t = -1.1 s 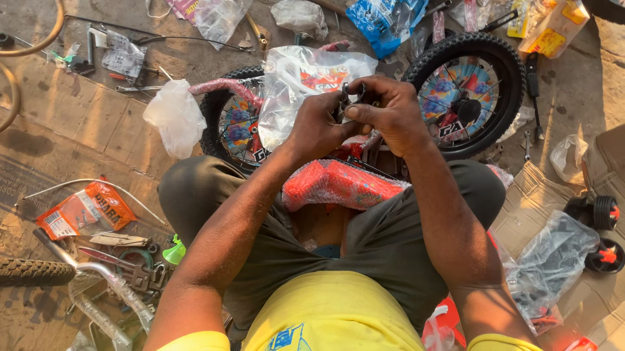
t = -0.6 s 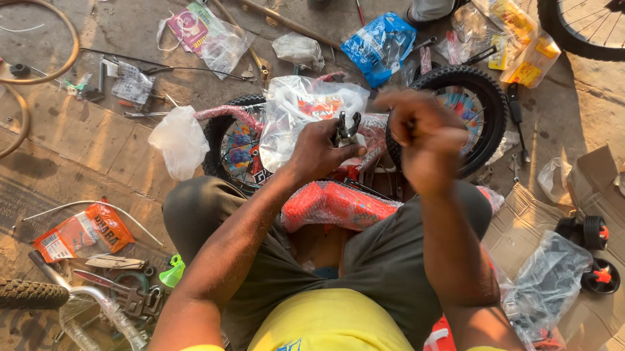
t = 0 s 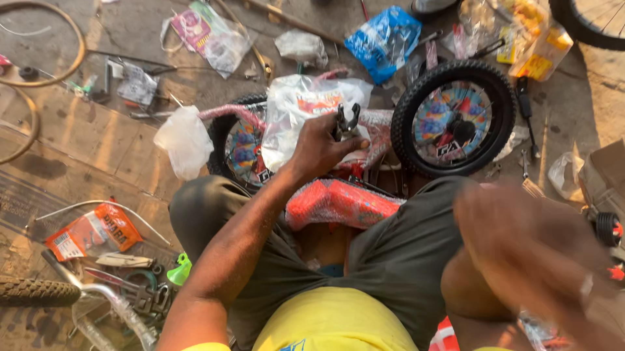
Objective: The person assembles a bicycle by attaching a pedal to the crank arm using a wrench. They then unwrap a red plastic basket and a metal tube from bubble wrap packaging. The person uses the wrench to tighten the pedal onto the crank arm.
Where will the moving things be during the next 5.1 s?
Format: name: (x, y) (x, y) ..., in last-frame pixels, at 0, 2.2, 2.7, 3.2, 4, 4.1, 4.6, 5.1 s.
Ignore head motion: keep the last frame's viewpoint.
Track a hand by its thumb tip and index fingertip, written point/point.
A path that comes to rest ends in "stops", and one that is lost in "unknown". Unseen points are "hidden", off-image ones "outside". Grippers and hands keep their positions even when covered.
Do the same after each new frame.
bubble-wrapped red saddle with metal post: (486, 200) (486, 200) (486, 200) (486, 200) (486, 200) (486, 200) (486, 200) (523, 215)
white plastic GAVY plate in clear bag: (311, 109) (311, 109) hidden hidden hidden (339, 120) (338, 125) (338, 125)
clear plastic bag of dark parts: hidden (301, 135) (297, 126) (286, 125) (294, 130) (296, 153) stops
left hand: (363, 144)/(345, 136) (304, 137)/(301, 129) (334, 122)/(337, 120) (312, 132)/(318, 127) (337, 143)/(338, 139) (348, 127)/(345, 127) (441, 157)/(433, 163) (467, 172)/(462, 179)
right hand: (490, 205)/(436, 164) (313, 114)/(310, 119) (341, 123)/(347, 115) (306, 214)/(298, 201) (332, 170)/(331, 175) (348, 140)/(346, 153) (462, 179)/(467, 171) (490, 196)/(528, 193)

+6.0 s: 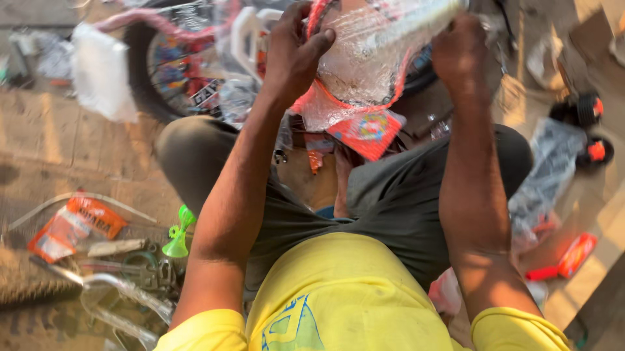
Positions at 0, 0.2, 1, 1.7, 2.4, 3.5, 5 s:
bubble-wrapped red saddle with metal post: (363, 57) (297, 68) (305, 148) (326, 192) (342, 172) (332, 114) (327, 104)
left hand: (332, 30)/(325, 7) (277, 50)/(275, 36) (316, 150)/(310, 113) (332, 180)/(318, 138) (333, 150)/(324, 133) (326, 117)/(315, 121) (333, 108)/(333, 88)
right hand: (444, 18)/(449, 18) outside/(405, 22) (316, 133)/(333, 123) (328, 174)/(350, 174) (340, 125)/(352, 127) (351, 87)/(360, 86) (360, 94)/(364, 86)

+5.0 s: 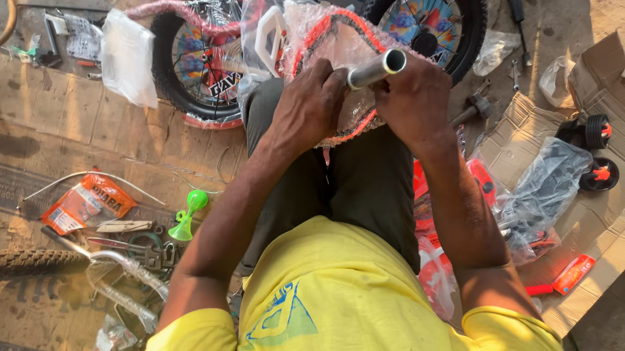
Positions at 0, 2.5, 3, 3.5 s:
bubble-wrapped red saddle with metal post: (340, 76) hidden hidden (289, 26)
red bubble-wrapped carrier with black frame: hidden (362, 97) (418, 64) (376, 107)
right hand: (374, 76)/(378, 68) (307, 109)/(306, 105) (447, 34)/(455, 28) (305, 105)/(312, 108)

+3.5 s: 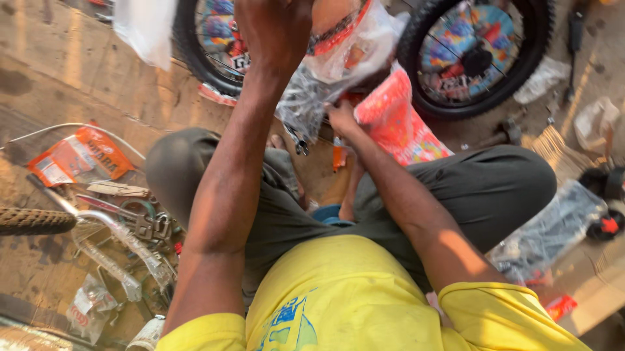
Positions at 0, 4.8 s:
red bubble-wrapped carrier with black frame: (400, 119) (413, 167)
right hand: (328, 101)/(334, 105) (443, 120)/(443, 105)

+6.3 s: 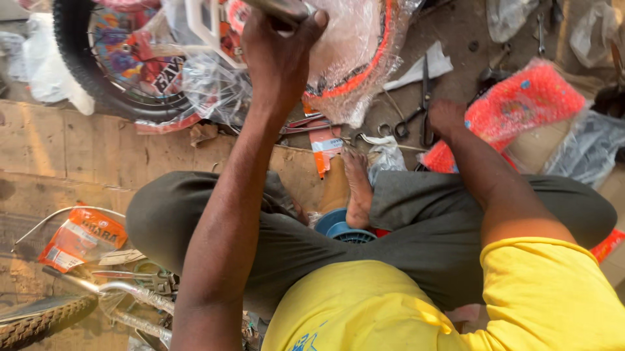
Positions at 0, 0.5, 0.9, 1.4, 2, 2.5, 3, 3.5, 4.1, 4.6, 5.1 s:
bubble-wrapped red saddle with metal post: (347, 49) (347, 51) (357, 50) (357, 41) (310, 46) (295, 25) (304, 35) (303, 31) (289, 24) (304, 40) (262, 38)
silver open-ended wrench: hidden hidden hidden hidden (423, 14) (332, 67) outside (367, 40) (339, 71) (397, 16) (379, 22)
left hand: (320, 14)/(300, 18) (328, 37)/(311, 45) (338, 43)/(321, 24) (311, 16)/(310, 20) (297, 41)/(280, 26) (298, 46)/(284, 27) (299, 41)/(289, 30) (299, 44)/(287, 28) (299, 37)/(281, 28) (306, 45)/(291, 37) (278, 56)/(263, 45)
right hand: (433, 113)/(435, 109) (427, 91)/(431, 86) (427, 106)/(433, 91) (437, 63)/(438, 61) (431, 58)/(421, 43) (341, 75)/(334, 53) (386, 29)/(372, 19) (363, 35)/(368, 32) (331, 66)/(339, 68) (373, 4)/(372, 3) (302, 54)/(293, 46)

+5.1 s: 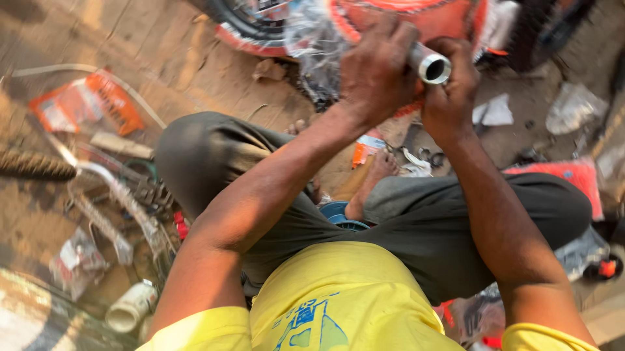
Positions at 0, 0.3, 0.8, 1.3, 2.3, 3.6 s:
bubble-wrapped red saddle with metal post: (415, 29) (407, 26) (429, 59) (423, 64) (421, 61) (527, 99)
silver open-ended wrench: (544, 77) (533, 75) (516, 71) (442, 115) (430, 86) (570, 106)
left hand: (415, 53)/(413, 36) (409, 45)/(404, 28) (409, 40)/(410, 26) (420, 60)/(411, 35) (411, 67)/(411, 52) (493, 121)/(508, 121)
right hand: (434, 63)/(432, 52) (422, 46)/(420, 42) (539, 67)/(506, 68) (462, 81)/(453, 79) (432, 101)/(430, 96) (585, 120)/(596, 111)

